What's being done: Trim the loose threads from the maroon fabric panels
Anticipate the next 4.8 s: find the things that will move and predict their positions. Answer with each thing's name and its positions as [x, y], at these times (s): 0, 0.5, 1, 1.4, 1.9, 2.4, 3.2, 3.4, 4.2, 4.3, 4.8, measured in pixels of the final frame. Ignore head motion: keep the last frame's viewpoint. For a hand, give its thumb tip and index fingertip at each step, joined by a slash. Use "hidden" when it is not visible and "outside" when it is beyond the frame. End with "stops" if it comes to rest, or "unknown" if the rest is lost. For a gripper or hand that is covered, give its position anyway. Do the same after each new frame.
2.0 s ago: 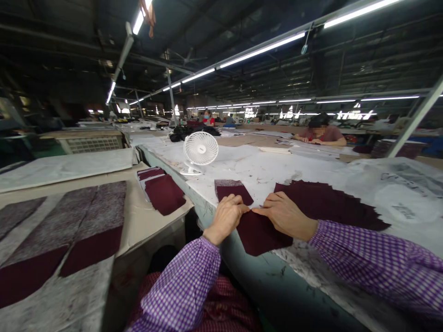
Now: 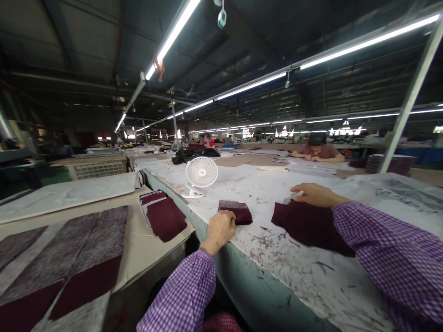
maroon fabric panel: hidden [237, 218] [242, 215] [242, 218] [221, 213] [236, 222] [228, 206] [234, 195] [237, 226] [236, 226] [233, 223]
small stack of maroon fabric panels: [236, 212] [236, 212] [236, 212] [236, 212] [222, 218] [238, 227] [235, 220] [240, 220] stops
left hand: [233, 220]/[237, 222] [226, 209]/[230, 209] [240, 219]/[242, 221] [237, 215]/[235, 227] [197, 205]/[199, 202] [229, 207]/[229, 211] [244, 237]/[240, 233] [244, 237]/[241, 235] [230, 221]/[232, 218] [230, 221]/[231, 220] [228, 222]/[226, 227]
right hand: [294, 202]/[290, 196] [252, 226]/[249, 227] [253, 208]/[250, 212] [251, 208]/[248, 213] [243, 224]/[235, 219] [234, 218]/[226, 198] [232, 192]/[231, 196] [241, 179]/[241, 183] [223, 222]/[220, 215] [221, 220]/[220, 217] [222, 218]/[223, 215]

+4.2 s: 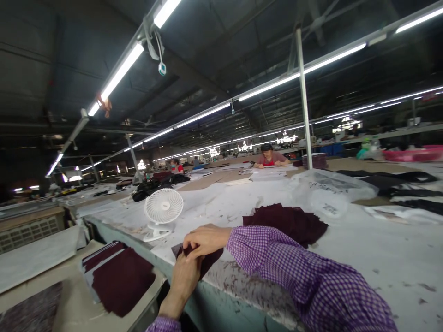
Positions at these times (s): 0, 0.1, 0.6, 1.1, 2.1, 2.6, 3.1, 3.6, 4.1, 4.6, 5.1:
maroon fabric panel: [207, 256] [207, 256] [203, 254] [216, 195] [207, 284] [200, 287] [204, 280] [222, 294] [227, 290] [239, 288] [238, 277]
left hand: [200, 253]/[203, 248] [200, 253]/[202, 251] [198, 255]/[198, 261] [201, 254]/[203, 251] [204, 259]/[203, 249] [187, 273]/[174, 251] [199, 277]/[183, 250] [184, 283]/[183, 298] [219, 257]/[216, 245] [226, 253]/[227, 247] [226, 252]/[229, 249]
right hand: [188, 260]/[186, 251] [187, 257]/[186, 254] [188, 255]/[190, 250] [211, 192]/[215, 192] [208, 297]/[186, 282] [191, 269]/[201, 269] [194, 242]/[196, 247] [206, 242]/[208, 246] [222, 251]/[222, 252] [227, 250]/[225, 248] [231, 244]/[229, 243]

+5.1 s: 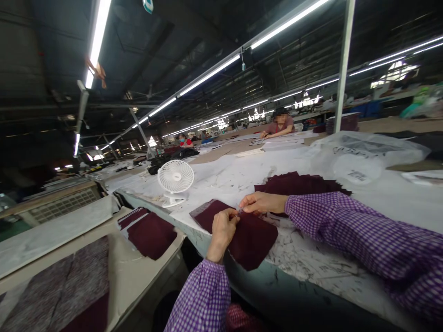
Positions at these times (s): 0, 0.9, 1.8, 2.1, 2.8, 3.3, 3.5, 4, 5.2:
left hand: [239, 218]/[241, 215] [241, 215]/[239, 216] [242, 217]/[247, 218] [243, 217]/[247, 218] [229, 223]/[235, 228] [229, 228]/[234, 229] [229, 228]/[236, 227] [229, 221]/[236, 223] [221, 228]/[226, 230]
right hand: [244, 211]/[241, 211] [247, 220]/[246, 217] [249, 219]/[249, 216] [248, 219]/[241, 210] [246, 219]/[243, 217] [248, 220]/[241, 223] [247, 223]/[236, 226] [241, 206]/[235, 211] [239, 225]/[227, 229]

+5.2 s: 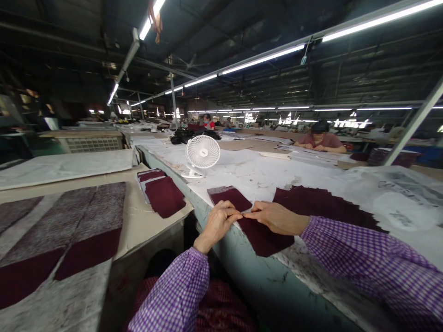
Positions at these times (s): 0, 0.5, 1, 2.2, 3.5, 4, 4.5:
maroon fabric panel: hidden hidden hidden [231, 195] [224, 196] [230, 197] [290, 168]
left hand: [240, 214]/[243, 218] [232, 211]/[236, 217] [235, 213]/[237, 213] [232, 207]/[228, 203] [230, 210]/[229, 214] [226, 208]/[223, 209] [228, 204]/[227, 202]
right hand: [257, 218]/[243, 217] [258, 218]/[236, 218] [261, 216]/[263, 215] [233, 203]/[239, 204] [235, 199]/[235, 200] [230, 197]/[231, 188] [289, 160]/[287, 164]

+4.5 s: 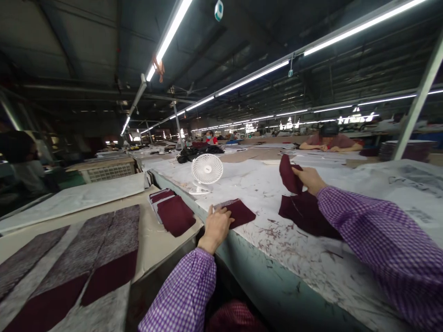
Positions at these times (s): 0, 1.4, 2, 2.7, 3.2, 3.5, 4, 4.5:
maroon fabric panel: [290, 175] [270, 250] [268, 249] [271, 245] [268, 240] [267, 245] [269, 249] [271, 247]
left hand: [234, 217]/[234, 215] [258, 222]/[262, 219] [257, 222]/[256, 218] [261, 222]/[263, 225] [261, 219]/[263, 222] [260, 222]/[263, 225] [249, 229]/[252, 233] [249, 230]/[252, 234]
right hand: [288, 168]/[286, 172] [269, 227]/[267, 220] [269, 225]/[265, 223] [269, 225]/[266, 219] [268, 224]/[263, 213] [268, 224]/[265, 220] [273, 224]/[264, 227] [276, 205]/[268, 203]

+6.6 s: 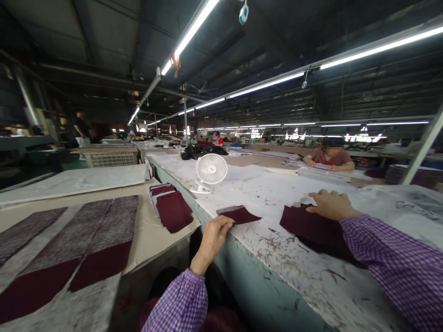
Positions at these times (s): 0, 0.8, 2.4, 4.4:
maroon fabric panel: [239, 215] [246, 224] hidden hidden
small stack of maroon fabric panels: [239, 217] [239, 217] [254, 228] [231, 217]
left hand: [232, 224]/[238, 224] [238, 237]/[245, 227] [243, 236]/[248, 232] [219, 203]/[221, 207]

